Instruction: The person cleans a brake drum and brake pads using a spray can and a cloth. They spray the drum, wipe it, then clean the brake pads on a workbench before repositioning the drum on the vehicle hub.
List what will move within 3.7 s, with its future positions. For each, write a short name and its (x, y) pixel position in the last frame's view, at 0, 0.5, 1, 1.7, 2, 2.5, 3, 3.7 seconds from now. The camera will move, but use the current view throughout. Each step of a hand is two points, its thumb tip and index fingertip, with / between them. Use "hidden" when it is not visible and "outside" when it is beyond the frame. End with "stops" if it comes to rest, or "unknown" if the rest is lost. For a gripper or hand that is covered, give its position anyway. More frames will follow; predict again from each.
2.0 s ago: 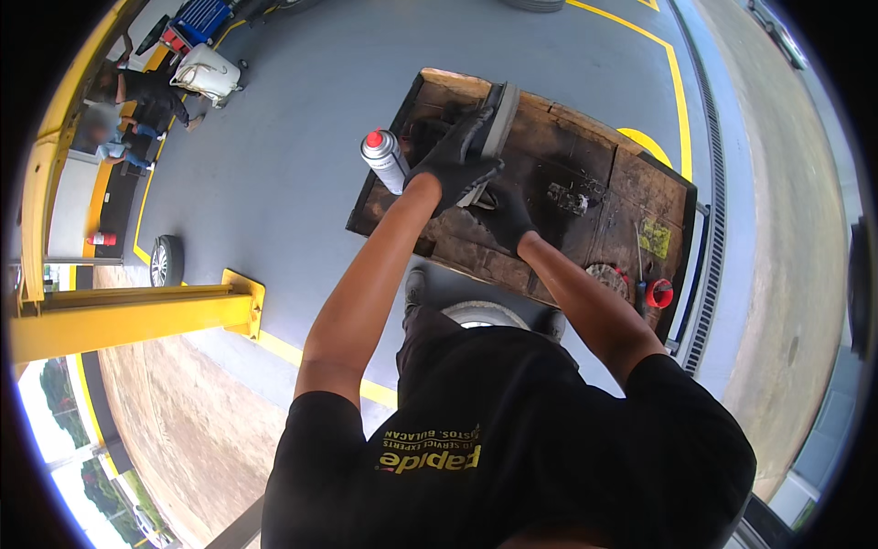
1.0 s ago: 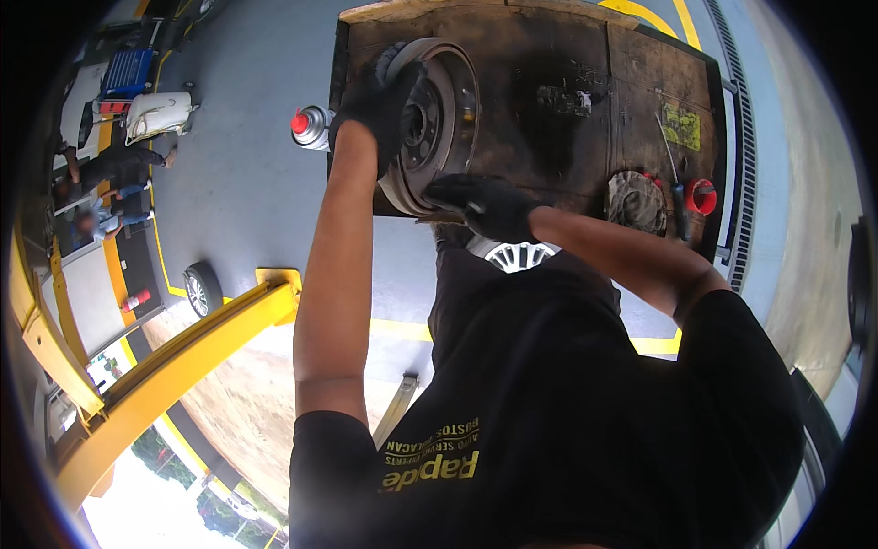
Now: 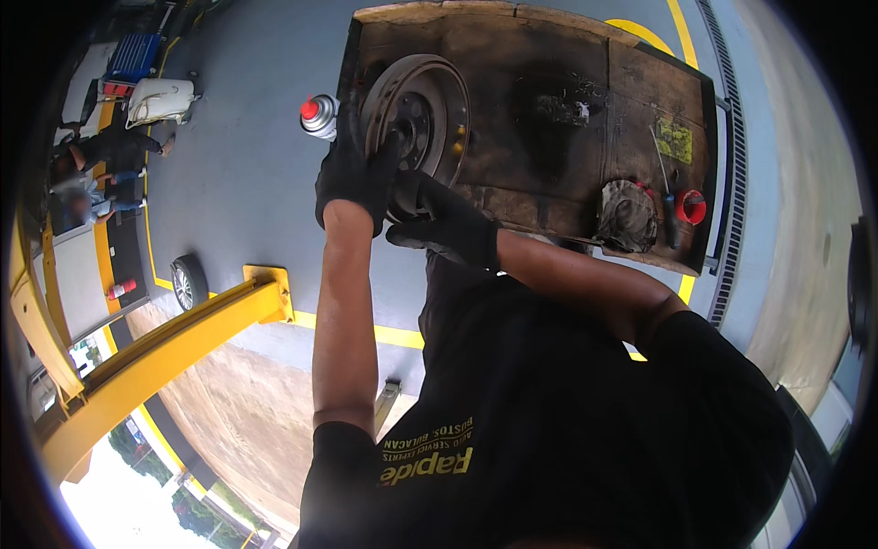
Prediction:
metal brake drum: (416, 135) (449, 121) (450, 123) (447, 123) (441, 117) (435, 123) (435, 119) (471, 109)
left hand: (396, 137)/(352, 104) (457, 62)/(435, 36) (447, 50)/(430, 34) (435, 56)/(431, 40) (450, 91)/(439, 38) (420, 94)/(384, 58) (426, 146)/(379, 101) (489, 17)/(459, 16)
right hand: (401, 231)/(389, 190) (445, 197)/(440, 186) (445, 192)/(430, 178) (452, 185)/(433, 178) (480, 133)/(471, 122) (434, 199)/(417, 189) (437, 202)/(418, 184) (463, 175)/(456, 162)

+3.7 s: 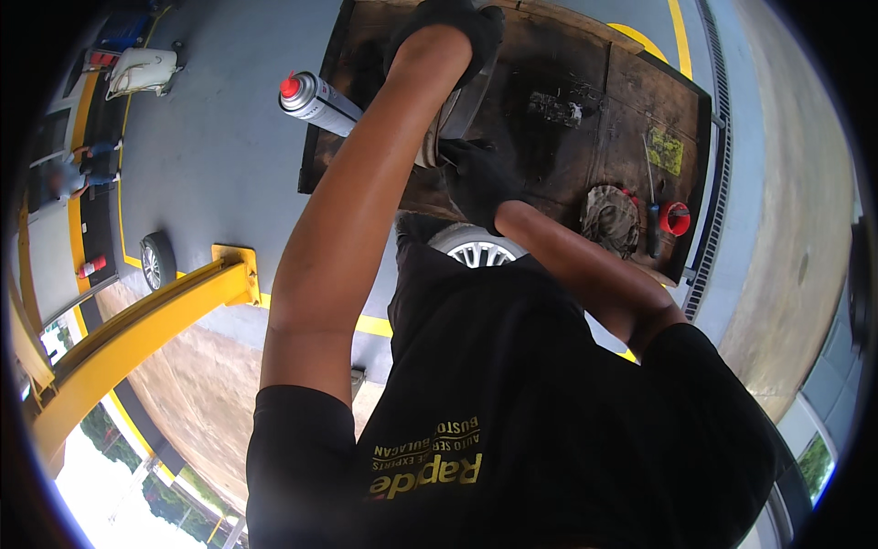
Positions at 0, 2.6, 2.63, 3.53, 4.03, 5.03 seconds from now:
metal brake drum: (461, 99) (445, 68) (442, 66) (423, 96) (428, 96) (447, 102)
left hand: (494, 6)/(461, 1) (443, 62)/(409, 20) (439, 72)/(401, 28) (436, 21)/outside (454, 21)/outside (445, 43)/(442, 18)
right hand: (445, 166)/(438, 152) (470, 99)/(458, 82) (467, 116)/(453, 99) (464, 81)/(446, 69) (465, 98)/(449, 79) (441, 114)/(428, 108)

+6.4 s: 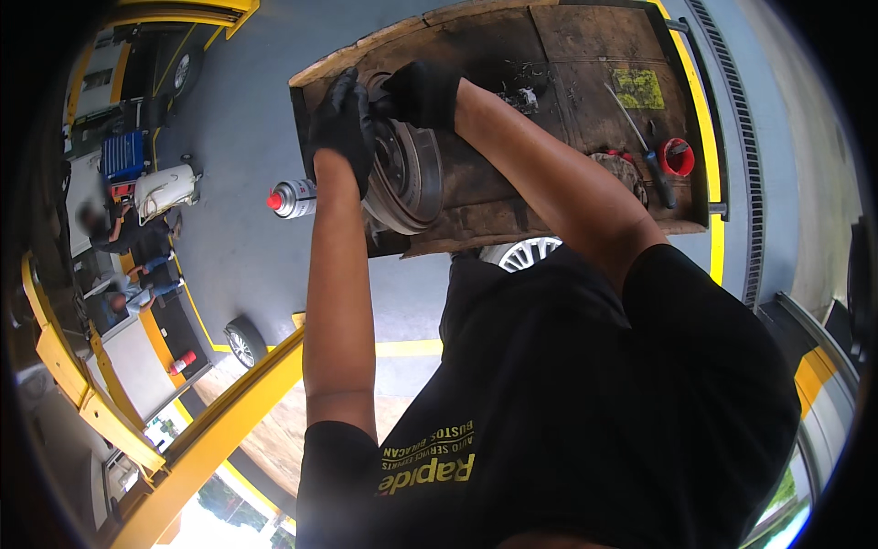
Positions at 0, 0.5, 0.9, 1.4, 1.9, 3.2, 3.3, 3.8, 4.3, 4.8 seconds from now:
metal brake drum: (401, 165) (381, 152) (395, 170) (422, 180) (399, 170) (381, 156) (388, 159) (406, 171) (419, 176) (373, 149)
aerosol spray can with red nozzle: (294, 199) (294, 199) (294, 199) (285, 226) (136, 34) (462, 216) (474, 206) (519, 202) (560, 244) (521, 197)
dark grey sandpaper piece: (383, 100) (392, 63) (399, 38) (427, 40) (454, 45) stops
left hand: (360, 90)/(355, 71) (342, 91)/(341, 77) (359, 123)/(344, 103) (429, 137)/(379, 110) (395, 135)/(349, 109) (334, 104)/(328, 84) (342, 109)/(335, 87) (364, 131)/(344, 103) (401, 148)/(374, 113) (323, 89)/(328, 72)
right hand: (383, 108)/(388, 104) (429, 198)/(406, 199) (411, 31)/(414, 19) (322, 191)/(287, 174) unknown

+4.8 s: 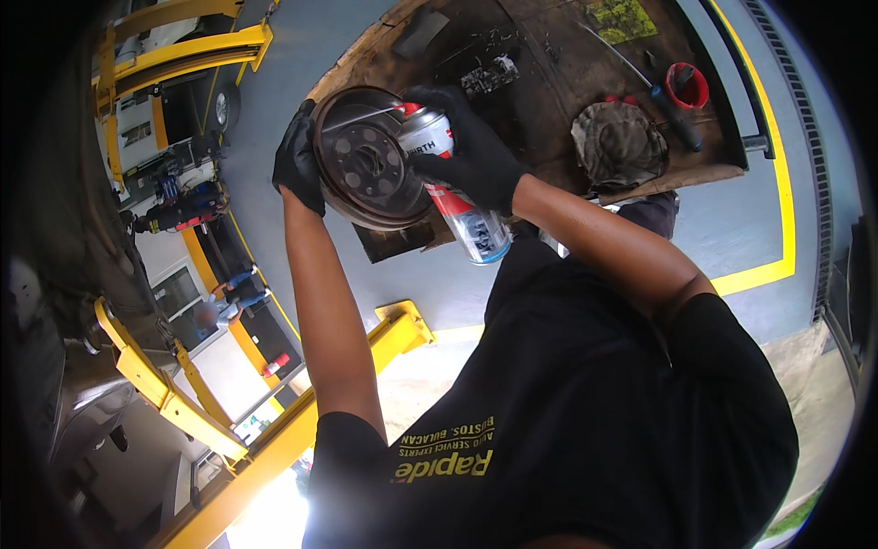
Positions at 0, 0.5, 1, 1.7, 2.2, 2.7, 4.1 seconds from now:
metal brake drum: (372, 156) (382, 166) (382, 164) (385, 157) (391, 163) (388, 163) (428, 147)
aerosol spray can with red nozzle: (451, 184) (500, 178) (491, 189) (462, 196) (511, 175) (461, 151) (336, 104)
left hand: (306, 120)/(310, 102) (320, 137)/(318, 116) (331, 126)/(318, 107) (333, 117)/(326, 97) (334, 130)/(324, 106) (341, 129)/(331, 107) (470, 95)/(426, 54)
right hand: (422, 168)/(416, 104) (454, 171)/(421, 122) (472, 198)/(431, 137) (432, 174)/(405, 117) (486, 174)/(456, 122) (443, 147)/(417, 83) (347, 105)/(302, 91)

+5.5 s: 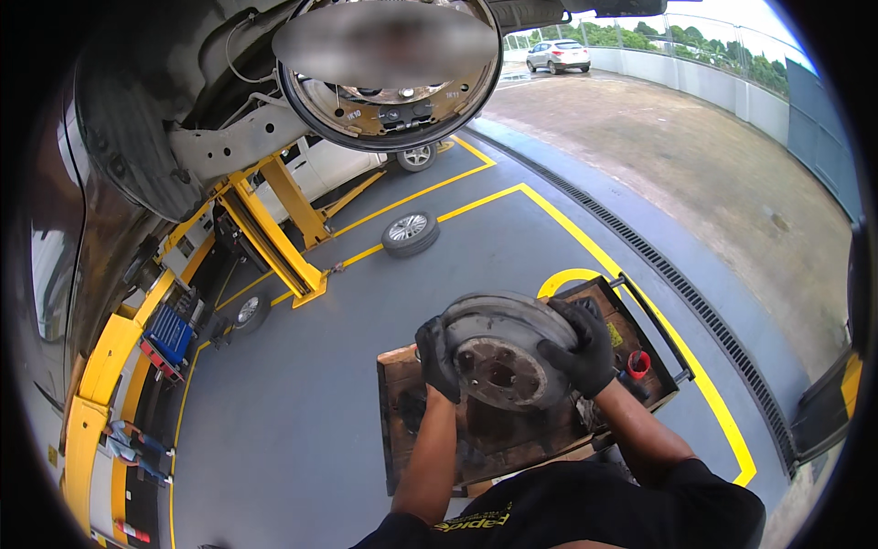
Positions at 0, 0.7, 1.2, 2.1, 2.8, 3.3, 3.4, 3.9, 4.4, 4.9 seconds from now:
metal brake drum: (505, 357) (467, 160) (394, 44) (391, 50) (392, 48) (390, 45) (390, 47) (397, 66) (395, 42) (393, 46)
left hand: (437, 332)/(441, 318) (339, 192)/(296, 158) (281, 23)/(269, 8) (281, 4)/outside (286, 7)/outside (285, 29)/(267, 14) (279, 41)/(263, 25) (283, 32)/(269, 18) (293, 13)/(261, 17) (286, 28)/(270, 24)
right hand: (542, 352)/(555, 313) (558, 91)/(553, 54) outside outside outside outside outside outside outside outside

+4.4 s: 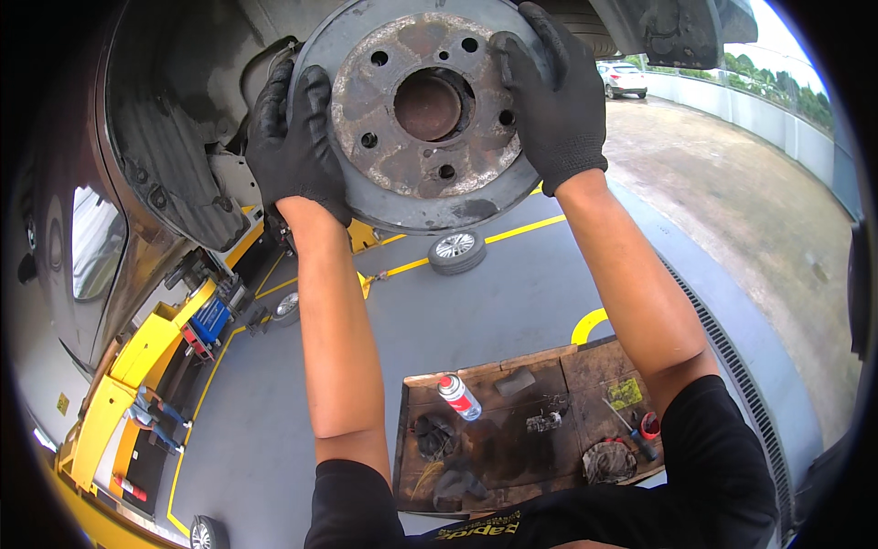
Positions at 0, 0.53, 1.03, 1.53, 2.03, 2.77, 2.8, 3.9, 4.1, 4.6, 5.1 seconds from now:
metal brake drum: (424, 107) (423, 109) (419, 115) (426, 116) (420, 105) (422, 123) (423, 125) (425, 121) (424, 120) (421, 115) (423, 130)
left hand: (316, 72)/(288, 67) (311, 87)/(298, 73) (311, 93)/(289, 77) (328, 96)/(315, 74) (319, 112)/(310, 88) (282, 120)/(268, 107) (290, 124)/(276, 112) (316, 99)/(306, 107) (305, 113)/(302, 114) (301, 120)/(297, 127) (298, 117)/(310, 116)
right hand: (504, 38)/(534, 7) (493, 39)/(507, 0) (492, 54)/(519, 10) (522, 44)/(521, 11) (506, 56)/(511, 15) (500, 63)/(518, 22) (501, 63)/(519, 23) (516, 33)/(524, 14) (519, 44)/(524, 20) (502, 45)/(501, 15) (494, 34)/(499, 14)

